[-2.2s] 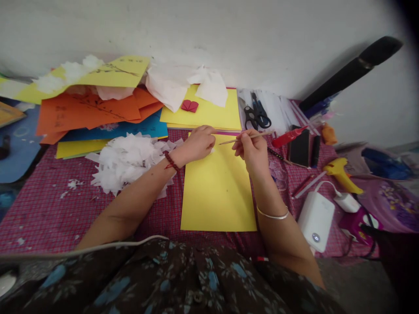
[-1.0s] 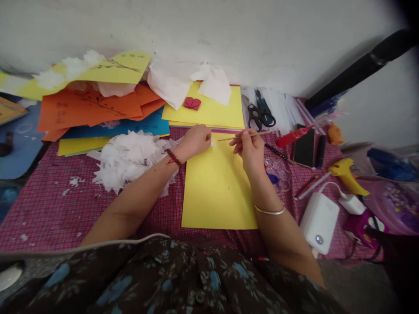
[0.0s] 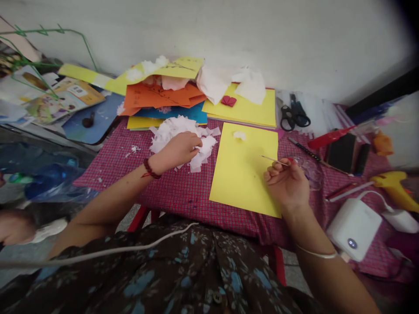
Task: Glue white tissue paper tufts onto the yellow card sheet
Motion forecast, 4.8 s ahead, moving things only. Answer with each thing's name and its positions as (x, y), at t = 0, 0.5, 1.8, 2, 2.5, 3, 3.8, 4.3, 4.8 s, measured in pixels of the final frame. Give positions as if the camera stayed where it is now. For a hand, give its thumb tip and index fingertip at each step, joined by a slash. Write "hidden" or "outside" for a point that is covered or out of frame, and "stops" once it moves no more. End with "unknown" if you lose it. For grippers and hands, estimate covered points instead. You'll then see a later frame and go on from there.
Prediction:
thin pink pen-like stick: (278, 161) (267, 150) (271, 132) (270, 132) (257, 137) (249, 139) (262, 132) (282, 131) (257, 152)
left hand: (197, 149)/(199, 150) (212, 129)/(219, 128) (227, 138)/(229, 141) (228, 139)/(230, 142) (231, 141)/(233, 144) (231, 138)/(232, 140) (232, 136)/(233, 139) (229, 129)/(233, 131) (204, 127)/(206, 131)
right hand: (290, 160)/(287, 164) (277, 146)/(272, 149) (270, 126)/(263, 132) (270, 127)/(262, 133) (253, 134)/(248, 139) (244, 139)/(240, 142) (259, 127)/(254, 134) (279, 125)/(271, 134) (257, 147)/(252, 152)

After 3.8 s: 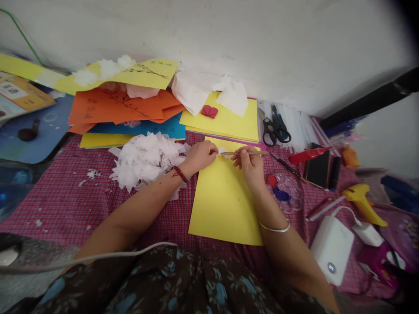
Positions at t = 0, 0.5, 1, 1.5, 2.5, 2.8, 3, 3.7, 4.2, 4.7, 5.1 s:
thin pink pen-like stick: (245, 153) (266, 159) (240, 176) (239, 176) (253, 161) (250, 160) (244, 160) (238, 161) (242, 161) (246, 158) (258, 166)
left hand: (214, 153)/(216, 155) (211, 146)/(215, 147) (181, 145)/(185, 148) (181, 146)/(186, 148) (218, 150)/(224, 149) (218, 151)/(222, 152) (219, 151)/(222, 153) (211, 151)/(220, 148) (221, 151)/(220, 152) (206, 145)/(207, 147) (188, 183)/(186, 174)
right hand: (242, 148)/(237, 153) (263, 153)/(255, 159) (240, 171)/(235, 175) (240, 172)/(235, 176) (253, 155)/(246, 159) (248, 156)/(242, 159) (242, 156)/(237, 160) (239, 158)/(234, 160) (242, 158)/(237, 161) (245, 154)/(241, 156) (259, 160)/(252, 163)

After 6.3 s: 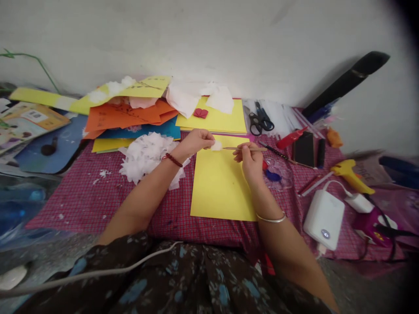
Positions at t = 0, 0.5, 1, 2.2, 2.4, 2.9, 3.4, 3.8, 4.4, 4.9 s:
thin pink pen-like stick: (245, 148) (238, 149) (229, 151) (238, 152) (238, 151) (248, 148) (239, 150) (238, 149) stops
small white tissue piece: hidden hidden hidden hidden (182, 163) (207, 153) (204, 158) stops
left hand: (213, 145)/(213, 145) (211, 146)/(214, 148) (210, 144)/(214, 142) (184, 166)/(183, 165) (181, 161)/(180, 165) (203, 154)/(205, 156) (204, 157)/(204, 159) (203, 157)/(203, 159) stops
right hand: (243, 143)/(240, 149) (237, 145)/(233, 150) (227, 150)/(224, 151) (237, 146)/(236, 152) (237, 146)/(236, 151) (249, 141)/(245, 147) (237, 144)/(234, 150) stops

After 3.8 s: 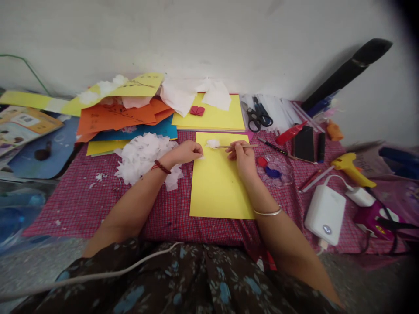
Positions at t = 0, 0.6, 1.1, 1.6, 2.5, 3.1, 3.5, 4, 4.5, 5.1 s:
thin pink pen-like stick: (236, 147) (237, 148) (235, 146) (240, 145) (238, 147) (228, 150) (240, 148) stops
small white tissue piece: (202, 158) (201, 157) (200, 157) (199, 154) (215, 148) (212, 144) hidden hidden hidden hidden
left hand: (200, 156)/(201, 159) (199, 155)/(200, 158) (198, 155)/(200, 158) (198, 152)/(199, 155) (212, 145)/(214, 146) (205, 136)/(210, 137) (205, 134)/(208, 133) (183, 160)/(186, 155) (179, 153)/(179, 156) (175, 177)/(176, 169)
right hand: (236, 141)/(233, 146) (237, 141)/(235, 147) (236, 139)/(234, 145) (243, 137)/(239, 143) (237, 141)/(234, 148) (225, 151)/(220, 151) (244, 140)/(239, 147) (240, 142)/(237, 148) stops

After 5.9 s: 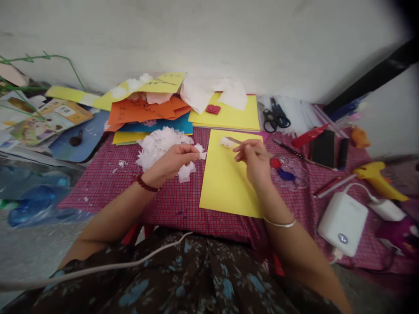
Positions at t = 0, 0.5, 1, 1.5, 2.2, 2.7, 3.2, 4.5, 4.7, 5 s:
thin pink pen-like stick: (245, 145) (231, 150) (266, 144) (259, 145) (252, 143) (258, 144) (299, 128) (256, 149) (255, 147) (253, 146)
small white tissue piece: (202, 155) (221, 158) (231, 126) (229, 145) (219, 140) (219, 142) (217, 144) (210, 141) stops
left hand: (200, 157)/(199, 160) (221, 153)/(219, 159) (228, 127)/(223, 131) (224, 147)/(221, 151) (217, 140)/(217, 140) (215, 140)/(217, 142) (213, 142)/(215, 143) (212, 138)/(212, 139) stops
right hand: (246, 143)/(245, 145) (225, 158)/(231, 156) (267, 136)/(259, 141) (258, 138)/(250, 144) (252, 137)/(245, 141) (259, 136)/(252, 143) (311, 132)/(306, 132) (252, 143)/(251, 147) (250, 143)/(249, 147) (250, 140)/(248, 144)

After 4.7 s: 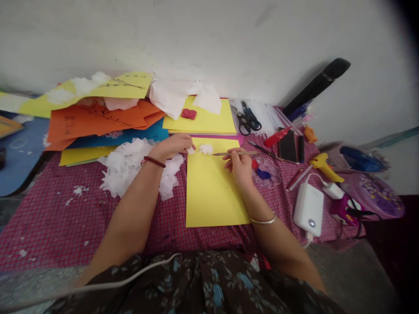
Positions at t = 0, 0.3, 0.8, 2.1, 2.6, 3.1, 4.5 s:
thin pink pen-like stick: (236, 154) (234, 152) (233, 153) (240, 149) (234, 154) (230, 153) (229, 159)
small white tissue piece: (191, 151) (192, 150) (192, 150) (209, 154) (211, 154) (205, 149) hidden
left hand: (193, 146)/(193, 147) (193, 147)/(194, 149) (193, 147)/(194, 149) (207, 152)/(208, 154) (207, 150)/(209, 153) (197, 140)/(199, 143) (166, 165)/(170, 167)
right hand: (232, 150)/(230, 153) (231, 147)/(229, 150) (229, 150)/(226, 152) (240, 145)/(235, 148) (231, 149)/(227, 153) (226, 150)/(221, 152) (226, 155)/(222, 158)

